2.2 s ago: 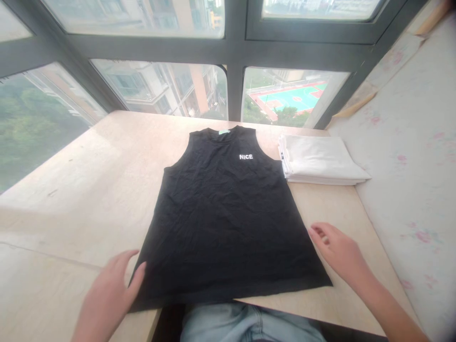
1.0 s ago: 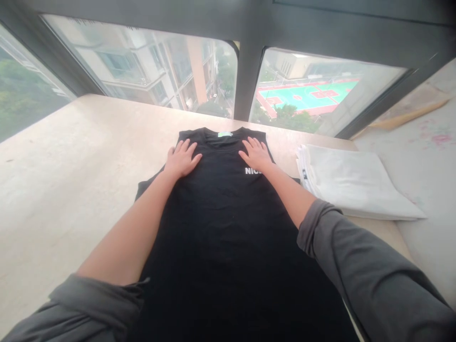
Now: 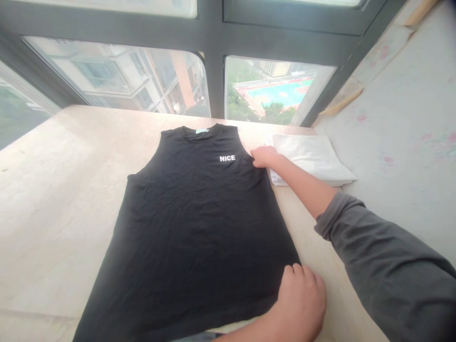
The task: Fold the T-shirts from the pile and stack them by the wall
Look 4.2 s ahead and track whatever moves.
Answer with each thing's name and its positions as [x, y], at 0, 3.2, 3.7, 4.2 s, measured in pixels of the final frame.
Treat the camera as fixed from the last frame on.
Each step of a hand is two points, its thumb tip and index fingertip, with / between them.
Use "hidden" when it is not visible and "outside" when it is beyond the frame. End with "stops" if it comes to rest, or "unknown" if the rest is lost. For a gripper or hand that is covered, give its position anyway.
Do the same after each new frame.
black sleeveless T-shirt: [199, 219] [201, 219] [196, 224] [196, 227]
right hand: [255, 164]/[254, 159] [221, 136]/[218, 132] [209, 166]/[211, 168] [216, 175]/[211, 168]

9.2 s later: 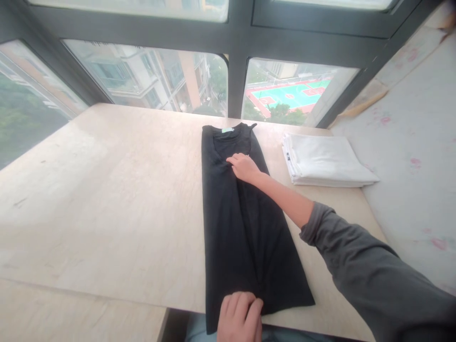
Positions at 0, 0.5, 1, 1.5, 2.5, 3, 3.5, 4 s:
left hand: [250, 309]/[262, 305] [253, 314]/[262, 302] [254, 311]/[261, 298] [256, 312]/[263, 302] outside/[250, 319] [234, 255]/[237, 240] [229, 254]/[236, 239] [232, 263]/[237, 244]
right hand: [227, 169]/[228, 162] [277, 272]/[266, 260] [312, 296]/[293, 288] [309, 312]/[293, 298] [294, 324]/[282, 301] [261, 149]/[260, 142] [248, 136]/[247, 131] [256, 154]/[256, 141]

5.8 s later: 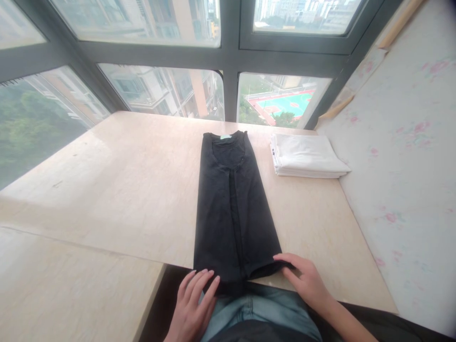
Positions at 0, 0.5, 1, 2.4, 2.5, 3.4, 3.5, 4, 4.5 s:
left hand: [213, 291]/[220, 279] [234, 285]/[243, 266] [232, 283]/[244, 262] [224, 289]/[234, 265] [226, 289]/[236, 264] [206, 292]/[202, 276] [202, 296]/[189, 271] [197, 300]/[214, 289] [195, 288]/[201, 282]
right hand: [284, 266]/[273, 259] [288, 275]/[273, 271] [271, 290]/[255, 279] [261, 285]/[247, 271] [256, 287]/[244, 273] [276, 287]/[260, 276] [283, 291]/[268, 281] [289, 286]/[272, 281] [301, 275]/[291, 271]

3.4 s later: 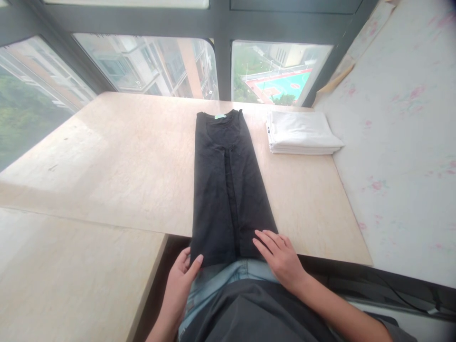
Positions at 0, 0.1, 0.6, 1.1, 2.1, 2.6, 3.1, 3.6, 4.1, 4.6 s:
black sleeveless T-shirt: [228, 181] [228, 181] [229, 179] [229, 181] [224, 161] [224, 157] [226, 163] [231, 182] stops
left hand: [203, 254]/[200, 244] [199, 257]/[187, 240] [196, 262]/[210, 253] [193, 250]/[198, 245] [193, 152]/[191, 148] [208, 181]/[209, 175] [201, 201]/[211, 197] [208, 196]/[211, 190] [216, 191]/[215, 178] [215, 191]/[214, 179]
right hand: [266, 249]/[253, 241] [272, 252]/[260, 245] [277, 248]/[263, 244] [288, 236]/[279, 233] [253, 146]/[254, 142] [256, 172]/[250, 166] [261, 190]/[253, 189] [258, 149]/[253, 148] [241, 142]/[239, 133] [241, 141]/[241, 133]

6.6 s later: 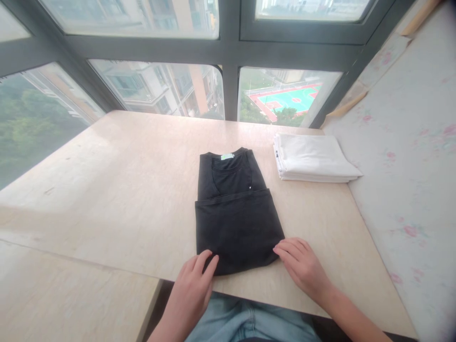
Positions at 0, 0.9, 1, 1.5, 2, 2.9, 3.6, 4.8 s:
black sleeveless T-shirt: [234, 211] [238, 200] [235, 192] [235, 194] [234, 209] [245, 241] [342, 111] [308, 154]
left hand: [204, 274]/[218, 257] [185, 187]/[184, 181] [193, 167]/[193, 164] [206, 191]/[196, 179] [200, 222]/[195, 219] [188, 241]/[186, 229] [292, 112]/[292, 108] [291, 160]/[287, 158]
right hand: [287, 256]/[270, 253] [284, 165]/[280, 160] [270, 153]/[266, 149] [258, 178]/[259, 166] [269, 210]/[270, 203] [309, 230]/[303, 212] [412, 102]/[400, 95] [326, 151]/[327, 144]

